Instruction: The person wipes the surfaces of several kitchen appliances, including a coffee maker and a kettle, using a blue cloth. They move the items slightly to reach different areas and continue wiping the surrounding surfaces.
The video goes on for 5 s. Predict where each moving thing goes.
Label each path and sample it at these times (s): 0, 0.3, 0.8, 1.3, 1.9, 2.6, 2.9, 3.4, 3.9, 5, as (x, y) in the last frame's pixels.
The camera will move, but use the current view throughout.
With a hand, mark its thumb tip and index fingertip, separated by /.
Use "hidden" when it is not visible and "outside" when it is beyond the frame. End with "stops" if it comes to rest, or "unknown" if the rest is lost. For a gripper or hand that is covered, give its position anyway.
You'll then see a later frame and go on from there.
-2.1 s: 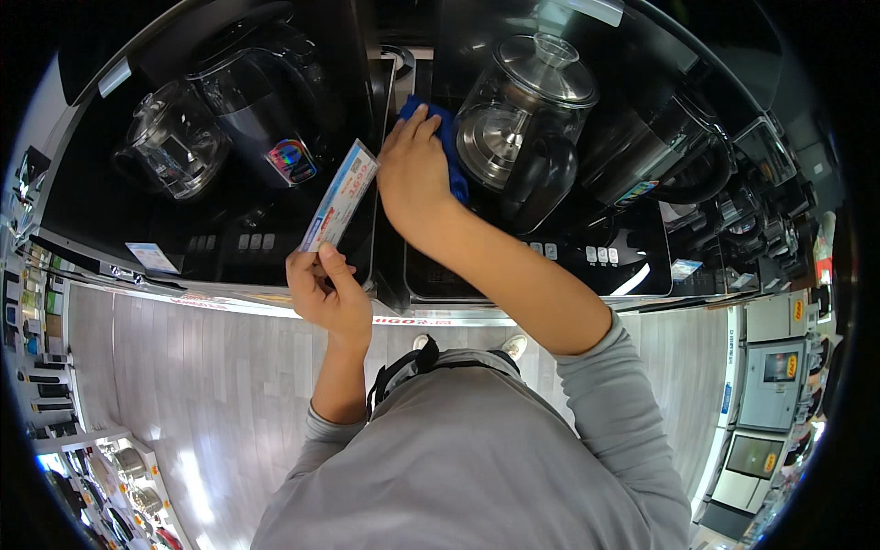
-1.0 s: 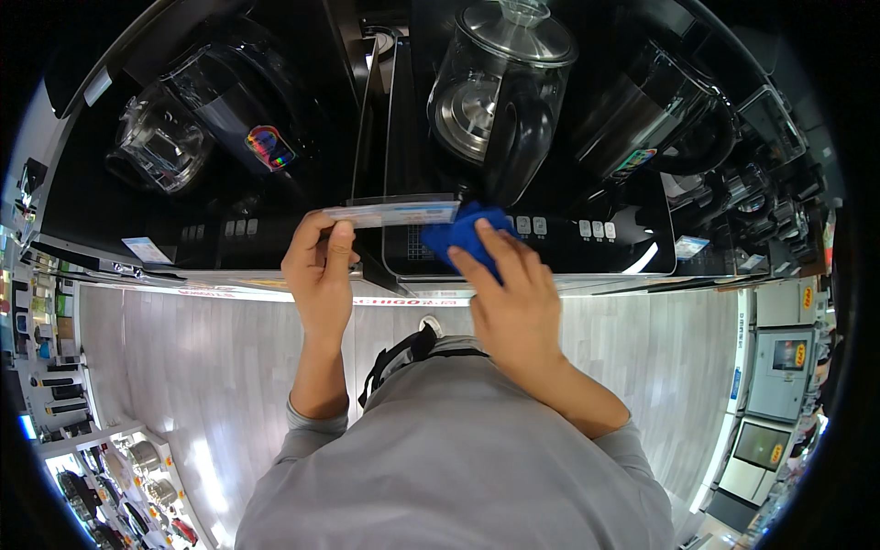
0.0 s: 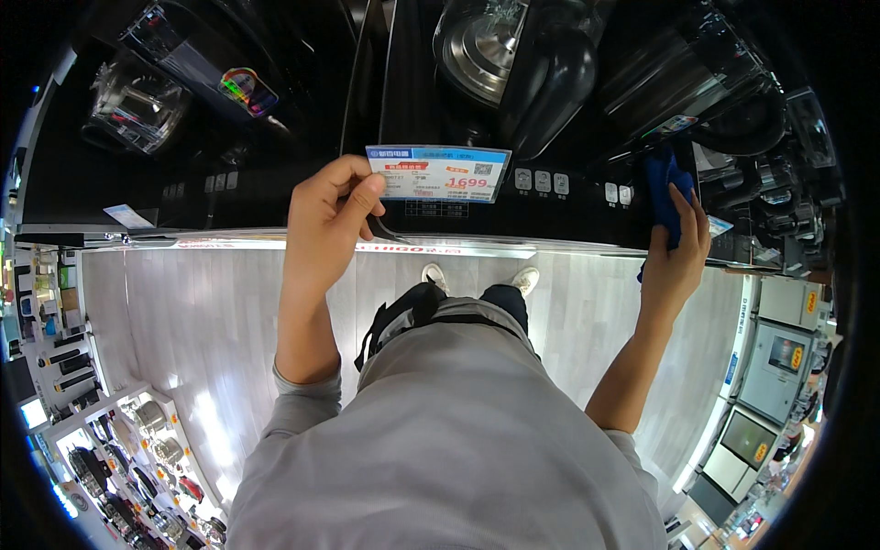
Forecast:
blue cloth: (668, 195) (646, 251) (467, 307) (473, 312) (536, 302) outside outside outside outside outside
blue and white price tag: (437, 175) (439, 176) (439, 174) (441, 195) (449, 202) stops
glass teapot with steel lid: (509, 48) (509, 48) (509, 48) (509, 48) (509, 48) (477, 29) (477, 30) (513, 9) (523, 8) (523, 8)
left hand: (382, 179)/(384, 186) (372, 188)/(375, 170) (370, 184)/(376, 175) (376, 198)/(375, 200) (359, 189)/(360, 156) (566, 104)/(520, 118) (551, 100)/(513, 112) (572, 95)/(509, 118) (576, 101)/(508, 114) (575, 107)/(513, 128)
right hand: (665, 230)/(674, 189) (662, 272)/(694, 222) (514, 304)/(503, 194) (519, 311)/(503, 214) (583, 312)/(564, 226) outside outside (659, 33)/outside outside outside

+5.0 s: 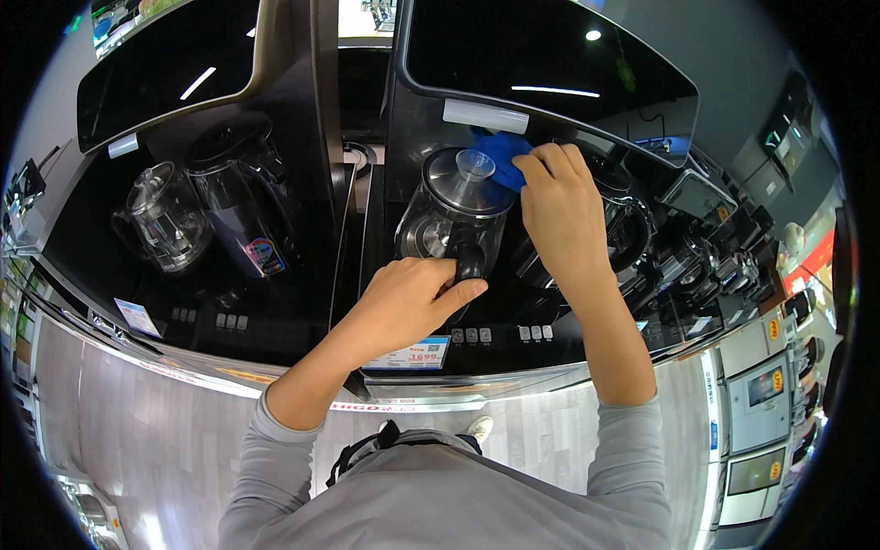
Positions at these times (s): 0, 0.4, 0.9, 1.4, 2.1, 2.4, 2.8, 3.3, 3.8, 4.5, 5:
blue cloth: (502, 155) (499, 199) (401, 205) (457, 162) (487, 233) (488, 297) (498, 274) (578, 308) (568, 244) (586, 294) (636, 255)
glass teapot with steel lid: (455, 213) (448, 214) (447, 219) (472, 202) (451, 206) (454, 210) (457, 218) (485, 226) stops
black and steel kettle: (608, 213) (608, 213) (608, 213) (608, 213) (608, 213) (608, 213) (608, 213) (608, 213) (608, 213) (608, 213) (573, 211)
left hand: (483, 284)/(447, 301) (483, 287)/(445, 299) (465, 286)/(452, 284) (469, 278)/(457, 273) (471, 275)/(435, 293) (460, 275)/(439, 285) (459, 271)/(447, 279) (508, 328)/(506, 284) (590, 330)/(586, 290) (608, 288)/(597, 253) (601, 263)/(593, 245)
right hand: (533, 187)/(524, 164) (514, 259)/(510, 224) (437, 226)/(425, 196) (397, 188)/(386, 171) (499, 270)/(508, 215) (499, 326)/(515, 284) (499, 299)/(503, 281) (590, 332)/(583, 306) (576, 261)/(574, 242) (595, 312)/(591, 290) (635, 291)/(641, 268)

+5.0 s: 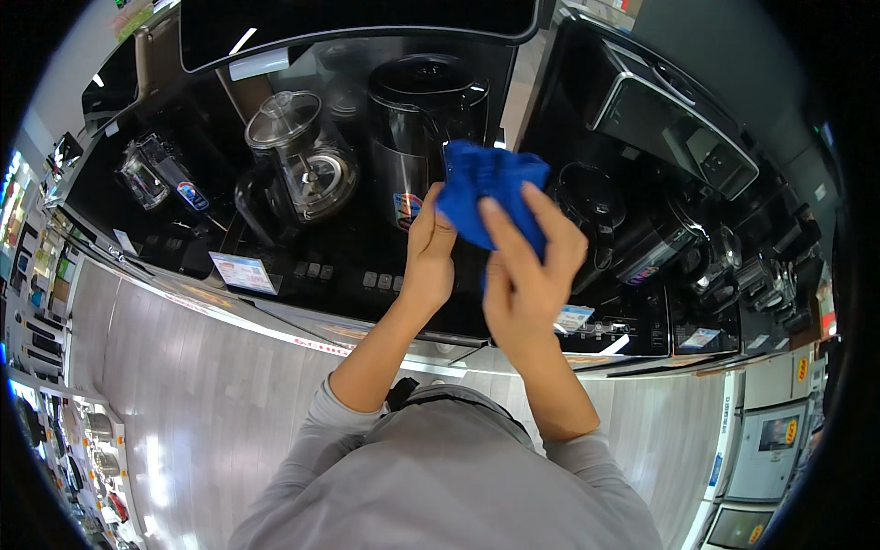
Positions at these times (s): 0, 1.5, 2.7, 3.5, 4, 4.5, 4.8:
blue cloth: (491, 190) (480, 85) (400, 108) (355, 132) (365, 92) (517, 229) (362, 106)
black and steel kettle: (419, 137) (410, 133) (429, 134) (436, 144) (432, 144) (432, 128) (439, 144)
left hand: (450, 202)/(464, 182) (411, 195)/(441, 190) (406, 148)/(361, 97) (359, 154)/(316, 122) (377, 82)/(353, 64) (476, 259)/(499, 209) (369, 124)/(337, 104)
right hand: (502, 247)/(489, 208) (486, 133)/(484, 79) (430, 200)/(467, 142) (526, 151)/(542, 118) stops

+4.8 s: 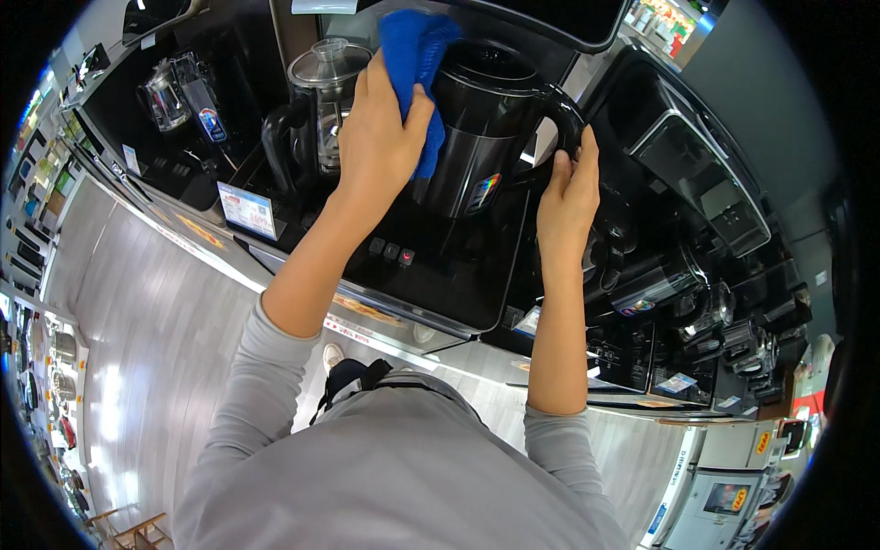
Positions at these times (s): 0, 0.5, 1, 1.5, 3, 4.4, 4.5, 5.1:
blue cloth: (417, 71) (404, 205) (528, 297) (467, 352) (296, 288) (291, 289) (291, 288) (429, 346)
black and steel kettle: (477, 131) (471, 128) (469, 135) (464, 187) stops
left hand: (419, 90)/(392, 64) (416, 201)/(387, 203) (504, 329)/(504, 292) (440, 366)/(444, 335) (294, 302)/(304, 291) (276, 284)/(281, 265) (276, 284)/(281, 266) (298, 298)/(300, 275)
right hand: (562, 152)/(585, 126) (560, 151)/(584, 125) (561, 150)/(585, 123) (542, 193)/(592, 163) (292, 320)/(312, 290) (289, 281)/(284, 276) (289, 281)/(284, 276) (437, 341)/(431, 331)

